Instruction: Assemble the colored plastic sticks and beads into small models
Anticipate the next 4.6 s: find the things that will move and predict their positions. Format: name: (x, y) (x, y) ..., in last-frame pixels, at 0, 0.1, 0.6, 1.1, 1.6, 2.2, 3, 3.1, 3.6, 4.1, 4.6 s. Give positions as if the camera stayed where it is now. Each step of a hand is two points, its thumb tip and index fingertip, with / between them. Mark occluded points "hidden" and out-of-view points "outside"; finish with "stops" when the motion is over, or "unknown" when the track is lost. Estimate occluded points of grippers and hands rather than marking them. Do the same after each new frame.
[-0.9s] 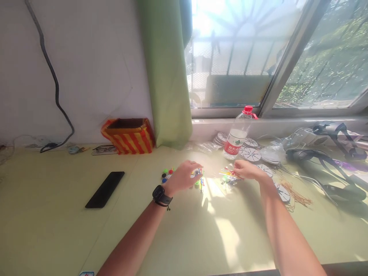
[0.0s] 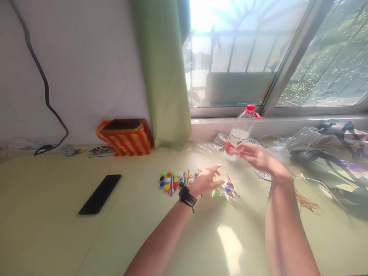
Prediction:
small clear plastic bag: (228, 167) (228, 163) (218, 156) (194, 159) (192, 155) stops
yellow bead: hidden hidden (216, 184) (216, 182) (230, 169) (208, 162) (214, 178) (213, 180) (211, 179) stops
yellow plastic stick: hidden hidden (216, 180) (216, 178) (213, 174) (209, 168) (217, 170) (221, 174) (218, 176) stops
white bead: hidden hidden hidden hidden hidden hidden hidden hidden hidden (217, 166) (217, 175)
left hand: (227, 184)/(225, 168) (225, 182)/(223, 167) (194, 155)/(194, 150) (188, 157)/(189, 153) (196, 163)/(198, 161) (212, 166)/(211, 163) (216, 183)/(214, 181) (214, 183)/(215, 181) (213, 177)/(213, 176) (220, 170)/(220, 166) (219, 178)/(218, 178)
right hand: (239, 154)/(236, 155) (240, 153)/(238, 153) (225, 149)/(230, 150) (218, 190)/(215, 182) (231, 174)/(230, 174) (208, 162)/(208, 155) (220, 177)/(219, 174) (225, 179)/(224, 175) (241, 191)/(238, 187) (217, 168)/(220, 168) (222, 171)/(220, 169)

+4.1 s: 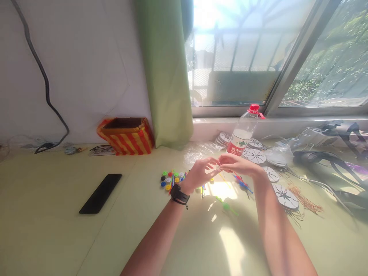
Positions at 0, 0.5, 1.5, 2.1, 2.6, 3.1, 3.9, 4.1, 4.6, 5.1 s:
white bead: (219, 166) (219, 176) (217, 179) (217, 179) (217, 179) (217, 179) (217, 179) (217, 179) hidden hidden
green bead: (226, 206) (226, 206) (221, 192) (219, 172) (219, 175) (217, 177) (215, 182) stops
green plastic stick: (229, 209) (229, 209) (224, 194) (220, 171) (221, 171) (226, 180) (221, 183) stops
red bead: (239, 179) (239, 179) (239, 179) hidden hidden hidden hidden (239, 176) (228, 169) (221, 175)
red plastic stick: (236, 176) (236, 176) (236, 176) hidden hidden hidden hidden (235, 172) (230, 166) (231, 168)
left hand: (222, 171)/(221, 166) (221, 179)/(220, 178) (212, 173)/(209, 175) (222, 180)/(223, 178) (222, 180)/(222, 180) (216, 194)/(217, 192) (212, 181)/(214, 179) (214, 182)/(215, 178) (221, 177)/(224, 169) (221, 185)/(219, 184)
right hand: (219, 168)/(222, 169) (223, 171)/(222, 170) (221, 197)/(226, 194) (221, 174)/(218, 170) (221, 178)/(220, 174) (228, 178)/(224, 169) (229, 174)/(227, 173) (238, 175)/(238, 177) (228, 169)/(228, 171) (223, 175)/(221, 176)

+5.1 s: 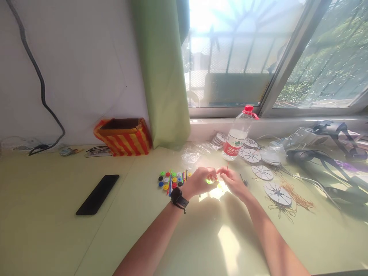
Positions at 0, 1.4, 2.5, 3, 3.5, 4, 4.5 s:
red bead: (218, 174) hidden (212, 180) stops
red plastic stick: (227, 167) hidden (222, 179) (222, 179) (222, 179) (222, 179) hidden
blue plastic stick: hidden (220, 169) (219, 179) (219, 179) (219, 179) (219, 179) hidden
black bead: (246, 182) hidden (244, 185) (223, 172) (218, 173) hidden hidden
black plastic stick: (242, 179) hidden (247, 190) (226, 176) (220, 166) (225, 167) (217, 172)
left hand: (217, 184)/(216, 183) (218, 179)/(222, 173) (207, 192)/(210, 186) (221, 178)/(223, 174) (221, 177)/(223, 174) (218, 192)/(214, 190) (213, 191)/(216, 184)
right hand: (220, 174)/(218, 175) (218, 173)/(218, 175) (238, 176)/(241, 176) (226, 171)/(223, 169) (220, 172)/(218, 172) (225, 172)/(223, 172) (218, 177)/(215, 173)

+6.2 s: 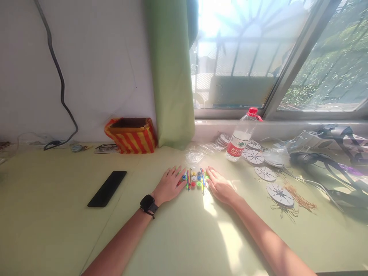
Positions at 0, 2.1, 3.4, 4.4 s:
right hand: (208, 180)/(205, 169) (216, 175)/(212, 168) stops

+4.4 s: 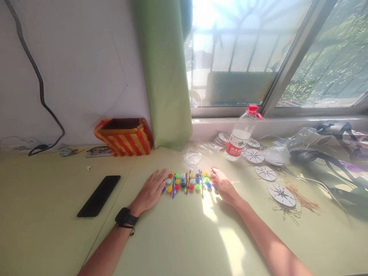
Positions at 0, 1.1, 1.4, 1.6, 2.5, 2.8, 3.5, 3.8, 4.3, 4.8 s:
blue bead: (209, 186) (209, 186) (209, 186) (209, 186) (211, 185) (201, 203) (199, 206) (198, 206) (199, 206) (197, 202)
left hand: (165, 183)/(168, 170) (132, 165)/(146, 163) (151, 167)/(153, 168) (156, 169)/(153, 177) (192, 198)/(189, 198) (199, 213)/(198, 199) (200, 211)/(199, 203) (200, 211)/(200, 203) (200, 210)/(200, 203) (200, 206)/(196, 200)
right hand: (214, 176)/(211, 168) (242, 162)/(231, 163) (228, 165)/(225, 167) (221, 170)/(226, 177) (212, 186)/(211, 186) (203, 202)/(204, 202) (216, 173)/(216, 174) (217, 174)/(216, 174) (221, 171)/(221, 171) (212, 181)/(212, 173)

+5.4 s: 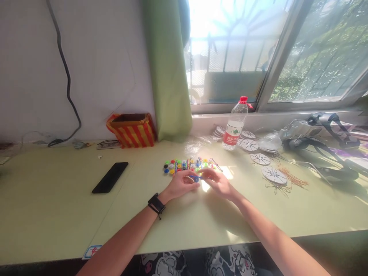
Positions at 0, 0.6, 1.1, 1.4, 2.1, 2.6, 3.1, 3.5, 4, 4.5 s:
blue bead: (196, 179) (196, 180) (195, 182) (195, 181) (194, 178) (194, 176) (195, 176) (197, 176) (198, 178) (209, 175)
blue plastic stick: (200, 173) (192, 179) (191, 182) (189, 181) (195, 178) (194, 175) (196, 180) (196, 181) (195, 177) (206, 173)
left hand: (200, 185)/(198, 179) (199, 182)/(199, 180) (198, 184)/(196, 182) (198, 182)/(196, 181) (194, 177)/(194, 175) (193, 175)/(194, 173) (193, 175)/(194, 173) (194, 177)/(194, 174) (197, 182)/(195, 178) (198, 180)/(199, 180)
right hand: (203, 178)/(198, 174) (199, 182)/(198, 180) (198, 183)/(198, 183) (198, 181)/(199, 181) (201, 177)/(200, 172) (204, 173)/(213, 187) (203, 173)/(210, 181) (200, 178)/(202, 181) (200, 180)/(202, 180) (210, 178)/(214, 180)

